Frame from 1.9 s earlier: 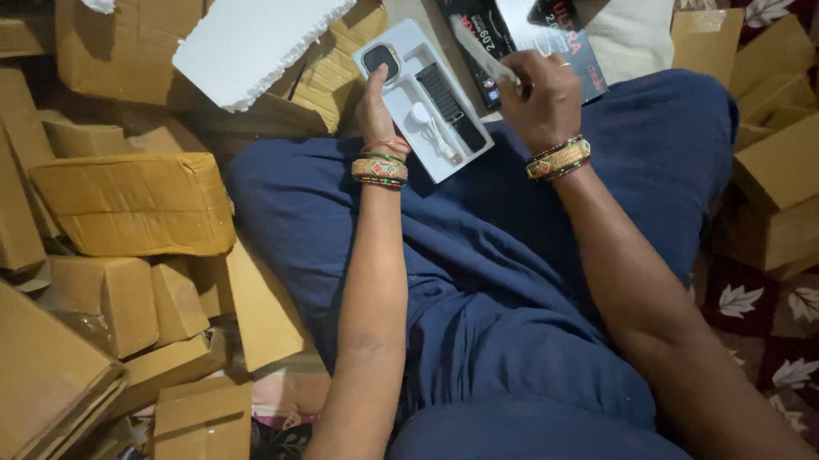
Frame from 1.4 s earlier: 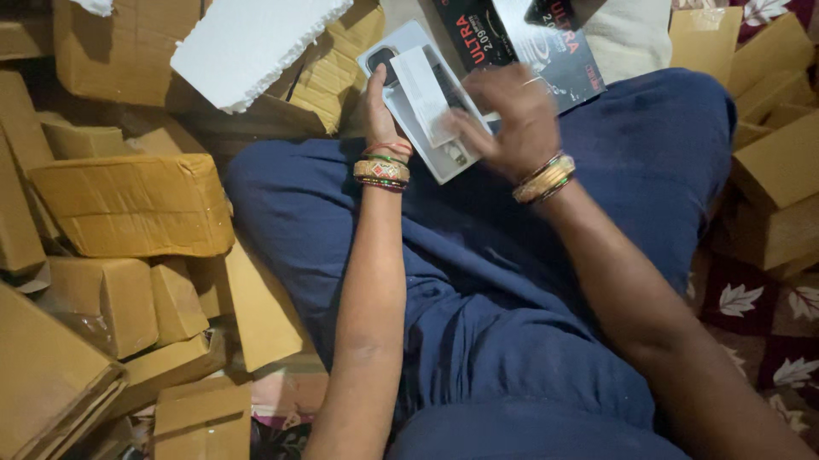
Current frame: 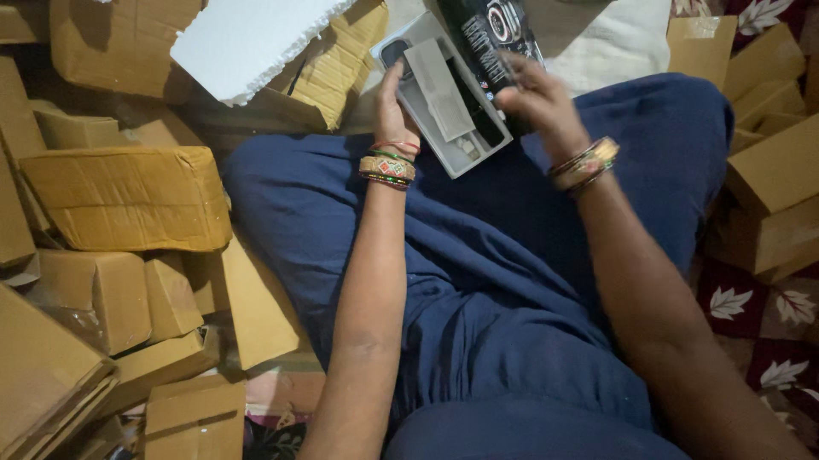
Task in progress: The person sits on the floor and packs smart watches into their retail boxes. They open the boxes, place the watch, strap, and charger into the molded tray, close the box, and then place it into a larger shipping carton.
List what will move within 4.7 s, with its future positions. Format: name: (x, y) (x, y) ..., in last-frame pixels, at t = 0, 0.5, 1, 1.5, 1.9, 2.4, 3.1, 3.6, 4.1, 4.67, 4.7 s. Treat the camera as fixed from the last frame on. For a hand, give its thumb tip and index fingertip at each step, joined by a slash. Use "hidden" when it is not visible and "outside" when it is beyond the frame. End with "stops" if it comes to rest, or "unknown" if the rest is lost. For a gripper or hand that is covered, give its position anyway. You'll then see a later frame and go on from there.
white molded tray with smart watch: (442, 97) (413, 105) hidden hidden hidden hidden hidden hidden hidden hidden hidden
black ULTRA watch box: (493, 54) (436, 79) (426, 71) (522, 45) (461, 85) (478, 112) (515, 68) (519, 72) (531, 64) (538, 51) (539, 51)
yellow-taped cardboard shipping carton: (320, 70) (320, 70) (320, 70) (320, 70) (320, 70) (320, 70) (320, 70) (320, 70) (320, 70) (386, 64) (396, 65)
white foam sheet: (252, 36) (252, 36) (252, 36) (252, 36) (252, 36) (252, 36) (252, 36) (252, 35) (257, 36) (305, 28) (311, 26)
left hand: (392, 66)/(407, 54) (374, 67)/(409, 55) (411, 66)/(420, 56) (417, 62)/(428, 52) (444, 73)/(444, 67) (467, 91)/(466, 87) (400, 57)/(407, 57) (335, 62)/(296, 43) (279, 44)/(271, 41) (400, 96)/(372, 65) (409, 97)/(383, 66)
right hand: (506, 100)/(503, 60) (442, 165)/(457, 79) (440, 167)/(435, 88) (525, 63)/(522, 64) (490, 96)/(489, 90) (491, 98)/(488, 93) (529, 58)/(524, 71) (534, 60)/(527, 66) (548, 49)/(546, 56) (557, 46)/(568, 25) (558, 44)/(573, 21)

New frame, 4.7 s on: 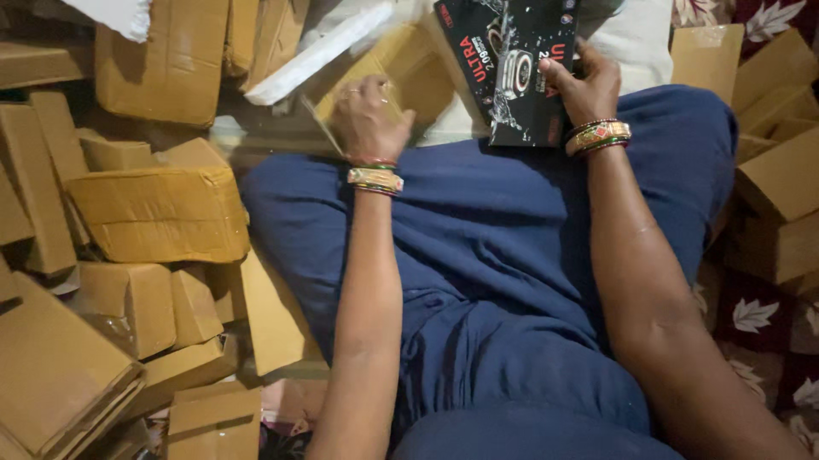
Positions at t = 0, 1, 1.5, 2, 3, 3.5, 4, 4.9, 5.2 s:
yellow-taped cardboard shipping carton: (386, 83) (350, 122) (349, 113) (337, 120) (380, 92) (362, 72) (355, 85) (386, 89) (378, 100)
white foam sheet: (317, 51) (282, 97) (282, 97) (282, 97) (282, 97) (285, 92) (318, 42) (412, 53) (398, 65)
left hand: (409, 114)/(384, 86) (341, 107)/(324, 120) (331, 90)/(337, 93) (347, 92)/(343, 89) (447, 133)/(406, 63) (442, 133)/(406, 66) (441, 130)/(408, 72) (371, 67)/(374, 50) (347, 47)/(371, 32)
right hand: (548, 64)/(563, 43) (469, 111)/(474, 71) (487, 57)/(482, 78) (457, 147)/(476, 103) (347, 65)/(360, 52) (304, 97)/(276, 92) outside outside/(463, 7) (423, 25)/(434, 26)

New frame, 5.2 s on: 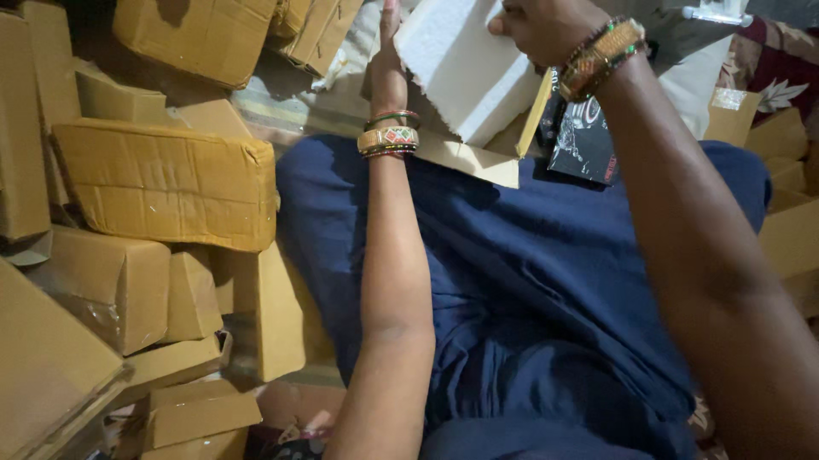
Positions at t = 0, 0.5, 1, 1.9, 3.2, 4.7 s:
yellow-taped cardboard shipping carton: (467, 109) (468, 111) (468, 99) (473, 97) (497, 89) (447, 81)
white foam sheet: (467, 64) (454, 70) (436, 65) (460, 96) (514, 91) (448, 79)
left hand: (388, 22)/(411, 10) (378, 21)/(401, 32) (368, 21)/(379, 64) (402, 53)/(407, 38) (409, 57)/(389, 75) (504, 100)/(483, 34)
right hand: (495, 22)/(502, 26) (486, 85)/(481, 20) (466, 141)/(474, 11) (494, 157)/(487, 55) (419, 119)/(411, 88) (538, 73)/(553, 87)

